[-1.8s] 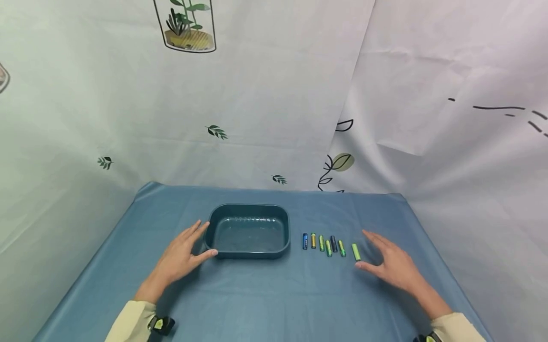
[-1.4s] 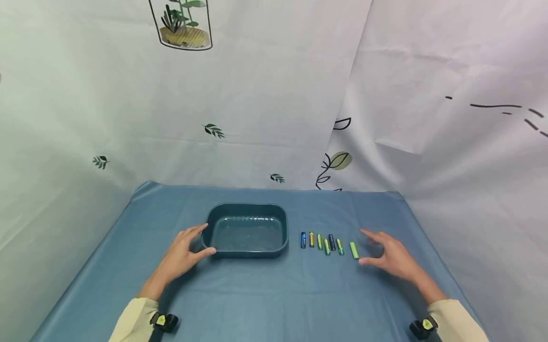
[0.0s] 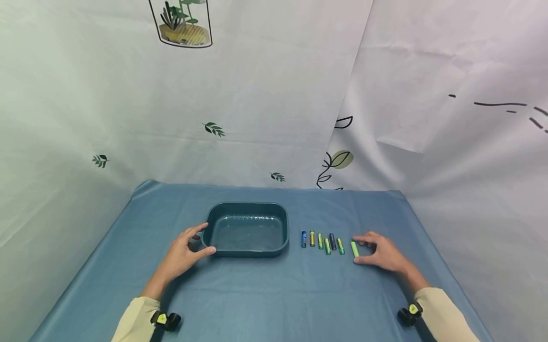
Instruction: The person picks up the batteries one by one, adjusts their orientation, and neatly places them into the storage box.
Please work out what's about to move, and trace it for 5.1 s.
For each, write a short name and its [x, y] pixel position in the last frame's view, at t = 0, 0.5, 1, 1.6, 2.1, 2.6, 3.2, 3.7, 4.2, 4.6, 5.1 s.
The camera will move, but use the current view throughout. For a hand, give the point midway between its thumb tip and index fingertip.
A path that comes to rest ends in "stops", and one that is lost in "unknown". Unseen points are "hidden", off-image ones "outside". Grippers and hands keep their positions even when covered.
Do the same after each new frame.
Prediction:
light green battery: [355, 249] [355, 249] [355, 248] [354, 239] [346, 229] [329, 221] [307, 213] [288, 209] [271, 209] [257, 212] [245, 212]
right hand: [351, 253] [352, 255] [352, 253] [351, 244] [343, 235] [325, 226] [303, 217] [284, 213] [265, 213] [253, 215] [239, 217]

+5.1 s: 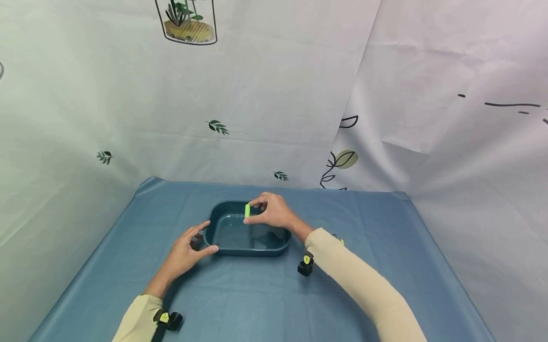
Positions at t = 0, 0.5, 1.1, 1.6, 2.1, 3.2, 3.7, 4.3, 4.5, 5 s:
light green battery: [247, 211] [238, 214] [229, 216] [226, 217] [223, 220] [223, 225] [223, 228] stops
right hand: [242, 216] [231, 219] [223, 221] [220, 222] [217, 225] [216, 230] stops

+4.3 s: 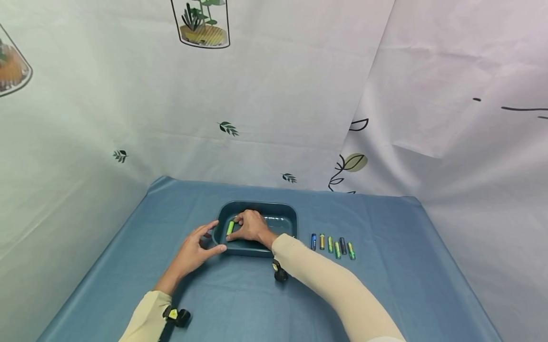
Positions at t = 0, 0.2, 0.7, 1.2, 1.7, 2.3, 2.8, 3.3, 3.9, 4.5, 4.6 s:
right hand: [224, 232] [224, 232] [224, 232] [230, 225] [256, 210] [309, 212] [340, 222] [348, 235] [351, 244] [348, 249] [348, 250]

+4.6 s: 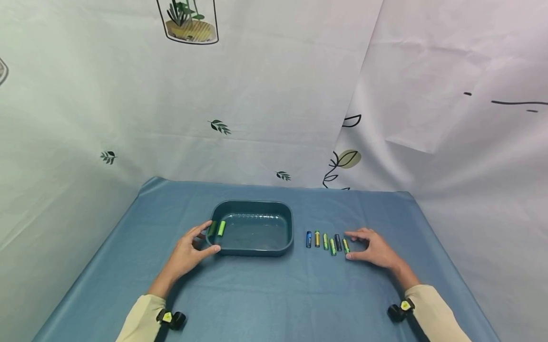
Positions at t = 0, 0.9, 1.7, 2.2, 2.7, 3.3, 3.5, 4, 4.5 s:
yellow and green battery: [346, 246] [346, 247] [348, 237] [340, 226] [325, 218] [309, 212] [302, 209] [286, 206] [273, 205]
right hand: [343, 247] [343, 251] [345, 241] [336, 230] [322, 222] [304, 215] [298, 213] [280, 209] [268, 208]

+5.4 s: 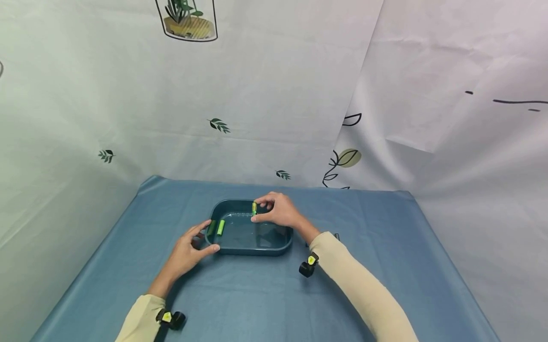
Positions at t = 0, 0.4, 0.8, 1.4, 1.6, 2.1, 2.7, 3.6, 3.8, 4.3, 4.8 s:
yellow and green battery: [254, 209] [246, 211] [238, 215] [231, 218] [228, 220] [226, 222] [226, 224] stops
right hand: [249, 213] [241, 216] [232, 218] [223, 222] [220, 224] [218, 226] stops

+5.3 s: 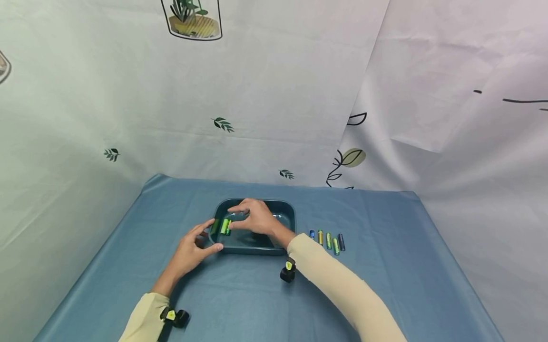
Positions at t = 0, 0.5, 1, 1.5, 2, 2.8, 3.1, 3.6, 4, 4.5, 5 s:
dark navy battery: [342, 242] [342, 242] [342, 242] [342, 242] [342, 242] [342, 242] [343, 241] [343, 242] [344, 241] [344, 235] [337, 228]
right hand: [224, 221] [256, 211] [310, 217] [338, 230] [342, 237] [339, 244] [339, 244] [339, 245] [340, 244] [341, 239] [332, 232]

